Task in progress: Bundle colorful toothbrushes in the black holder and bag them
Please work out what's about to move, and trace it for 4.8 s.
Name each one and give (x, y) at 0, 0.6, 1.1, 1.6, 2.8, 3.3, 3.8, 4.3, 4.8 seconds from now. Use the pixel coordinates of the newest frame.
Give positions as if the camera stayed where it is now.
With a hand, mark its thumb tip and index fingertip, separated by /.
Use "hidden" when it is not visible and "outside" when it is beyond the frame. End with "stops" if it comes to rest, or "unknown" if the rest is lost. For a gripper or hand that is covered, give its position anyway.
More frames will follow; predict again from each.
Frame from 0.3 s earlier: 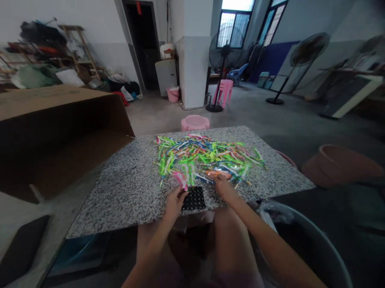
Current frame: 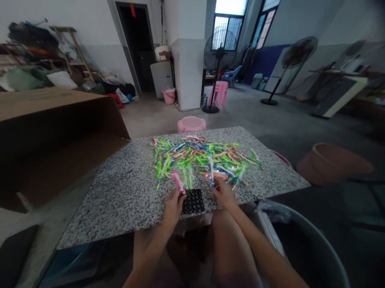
black perforated holder: (192, 201) (192, 201) (192, 201) (192, 201) (189, 195) (188, 197) (186, 199) stops
pink and white toothbrush: (178, 181) (185, 181) (180, 175) (180, 175) (180, 175) (180, 171) (177, 174) stops
blue and white toothbrush: (212, 172) (200, 178) (187, 175) (187, 175) (187, 175) (187, 175) (184, 176) (185, 175) hidden
yellow-green toothbrush: hidden hidden hidden (157, 177) (178, 180) (174, 179) (178, 184) stops
blue and white toothbrush: hidden hidden hidden (230, 172) (202, 180) (217, 169) hidden hidden hidden
green and white toothbrush: hidden hidden hidden hidden (239, 173) (239, 173) (235, 176) (194, 179) (185, 181)
left hand: (184, 195)/(184, 195) (187, 195)/(188, 192) (174, 187)/(173, 182) (159, 202)/(158, 200) (183, 196)/(183, 192) (181, 196)/(181, 191) (181, 199)/(181, 193) (181, 201)/(182, 195) (172, 180)/(172, 178)
right hand: (211, 186)/(209, 183) (194, 194)/(195, 193) (202, 197)/(202, 188) (243, 181)/(241, 178) (194, 195)/(195, 194) (219, 175)/(222, 172) (227, 187)/(229, 188) (186, 196)/(190, 196) (199, 187)/(203, 182)

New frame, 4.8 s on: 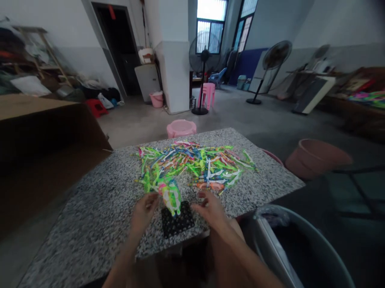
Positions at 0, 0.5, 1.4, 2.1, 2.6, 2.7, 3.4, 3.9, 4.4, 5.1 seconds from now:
orange and white toothbrush: (210, 186) (188, 178) (149, 214) (200, 194) (181, 199) (182, 200) (178, 201) (180, 196) (177, 200) (178, 195)
blue and white toothbrush: (209, 170) (210, 173) (175, 198) (173, 197) (173, 197) (173, 198) (170, 202) (173, 197) hidden hidden
green and white toothbrush: hidden hidden hidden hidden hidden hidden (126, 281) (178, 209) (169, 212) (170, 210)
blue and white toothbrush: hidden hidden hidden hidden hidden hidden (208, 184) (208, 184) (208, 184) (197, 199)
left hand: (161, 197)/(162, 194) (165, 175)/(165, 172) (161, 230)/(165, 224) (174, 236)/(173, 220) (170, 223)/(171, 215) (161, 206)/(158, 198) outside/(113, 277) (176, 229)/(178, 225) (175, 226)/(175, 224) (177, 224)/(175, 223)
right hand: (193, 202)/(197, 195) (205, 189)/(209, 192) (177, 220)/(178, 218) (188, 215)/(191, 215) (179, 219)/(181, 216) (180, 220)/(182, 212) (166, 240)/(155, 231) (179, 220)/(181, 218) (189, 204)/(190, 199) (210, 205)/(213, 204)

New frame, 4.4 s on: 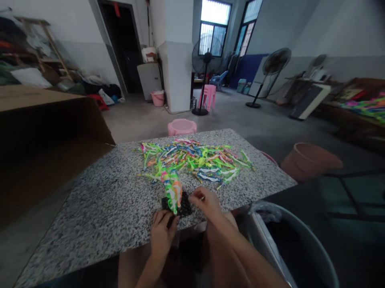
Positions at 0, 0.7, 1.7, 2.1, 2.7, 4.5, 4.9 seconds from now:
orange and white toothbrush: (178, 191) (179, 188) (182, 182) (178, 185) hidden hidden hidden
blue and white toothbrush: (208, 178) (197, 191) (182, 196) stops
green and white toothbrush: hidden hidden (208, 171) (207, 171) (193, 171) hidden hidden
left hand: (176, 216)/(175, 214) (178, 214)/(175, 213) (171, 215)/(174, 213) (141, 183)/(148, 179) (161, 196)/(160, 193) (168, 194)/(170, 188) (150, 170)/(149, 167)
right hand: (189, 195)/(190, 192) (209, 198)/(211, 197) (183, 215)/(181, 213) (205, 171)/(206, 173) (201, 176)/(204, 179) (194, 179)/(196, 177) (198, 181)/(199, 185)

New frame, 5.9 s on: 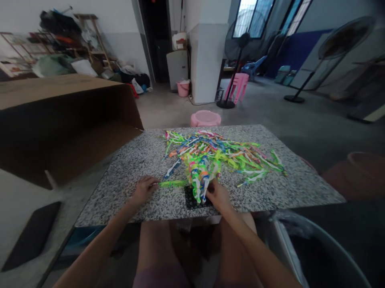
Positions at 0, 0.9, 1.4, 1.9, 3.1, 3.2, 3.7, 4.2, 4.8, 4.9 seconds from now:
green toothbrush: (173, 184) (189, 178) hidden hidden hidden hidden hidden hidden hidden hidden
blue and white toothbrush: (172, 170) (172, 170) (173, 168) (155, 176) (174, 182) (184, 183) (185, 178) stops
green and white toothbrush: (254, 178) (254, 178) (252, 172) (254, 187) hidden hidden hidden hidden hidden hidden
left hand: (158, 185)/(160, 183) (188, 192)/(191, 195) (177, 176)/(176, 170) (158, 177)/(158, 171) (186, 193)/(183, 194) (190, 194)/(189, 195) (187, 194)/(189, 191) (187, 192)/(189, 195) (188, 195)/(190, 196) (176, 182)/(178, 181)
right hand: (205, 189)/(208, 189) (205, 191)/(206, 187) (235, 180)/(242, 178) (248, 199)/(254, 203) unknown

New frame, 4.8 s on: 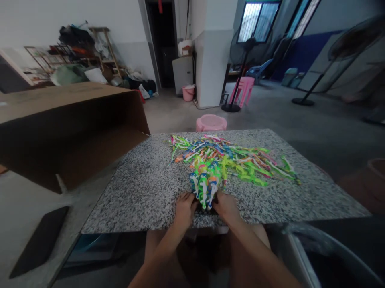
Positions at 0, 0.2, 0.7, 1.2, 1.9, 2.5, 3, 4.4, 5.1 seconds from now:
green and white toothbrush: hidden (174, 154) (174, 151) (157, 180) (180, 196) (193, 191) (185, 188) (194, 189) (192, 187)
orange and white toothbrush: hidden hidden (180, 155) (215, 134) (233, 192) (257, 175) (267, 185) (267, 185) (265, 179)
yellow-green toothbrush: hidden hidden hidden hidden hidden (224, 170) (229, 178) (220, 189) (213, 185)
left hand: (194, 203)/(196, 204) (182, 189)/(184, 188) (172, 162)/(172, 164) (156, 190)/(158, 193) (192, 207)/(188, 210) (197, 208)/(195, 205) (194, 204)/(191, 205) (195, 206)/(196, 202) (196, 206)/(194, 202)

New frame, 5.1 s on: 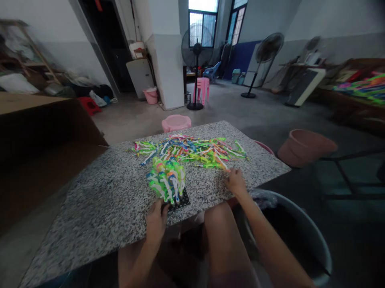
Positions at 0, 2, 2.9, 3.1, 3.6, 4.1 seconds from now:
black perforated holder: (177, 200) (177, 198) (177, 198) (177, 198) (178, 213) (179, 212)
orange and white toothbrush: (222, 163) (178, 183) (178, 183) (178, 183) (183, 200) (187, 203)
pink and white toothbrush: (137, 147) (136, 148) (159, 190) (160, 188) (163, 207) (167, 210)
left hand: (168, 206)/(166, 203) (138, 158)/(138, 160) (167, 204)/(167, 202) (166, 202)/(166, 201) (171, 219)/(173, 215) (147, 170)/(145, 166)
right hand: (225, 178)/(228, 171) (190, 194)/(193, 193) (190, 196)/(190, 193) (190, 196)/(190, 192) (196, 214)/(182, 204) (190, 149)/(189, 146)

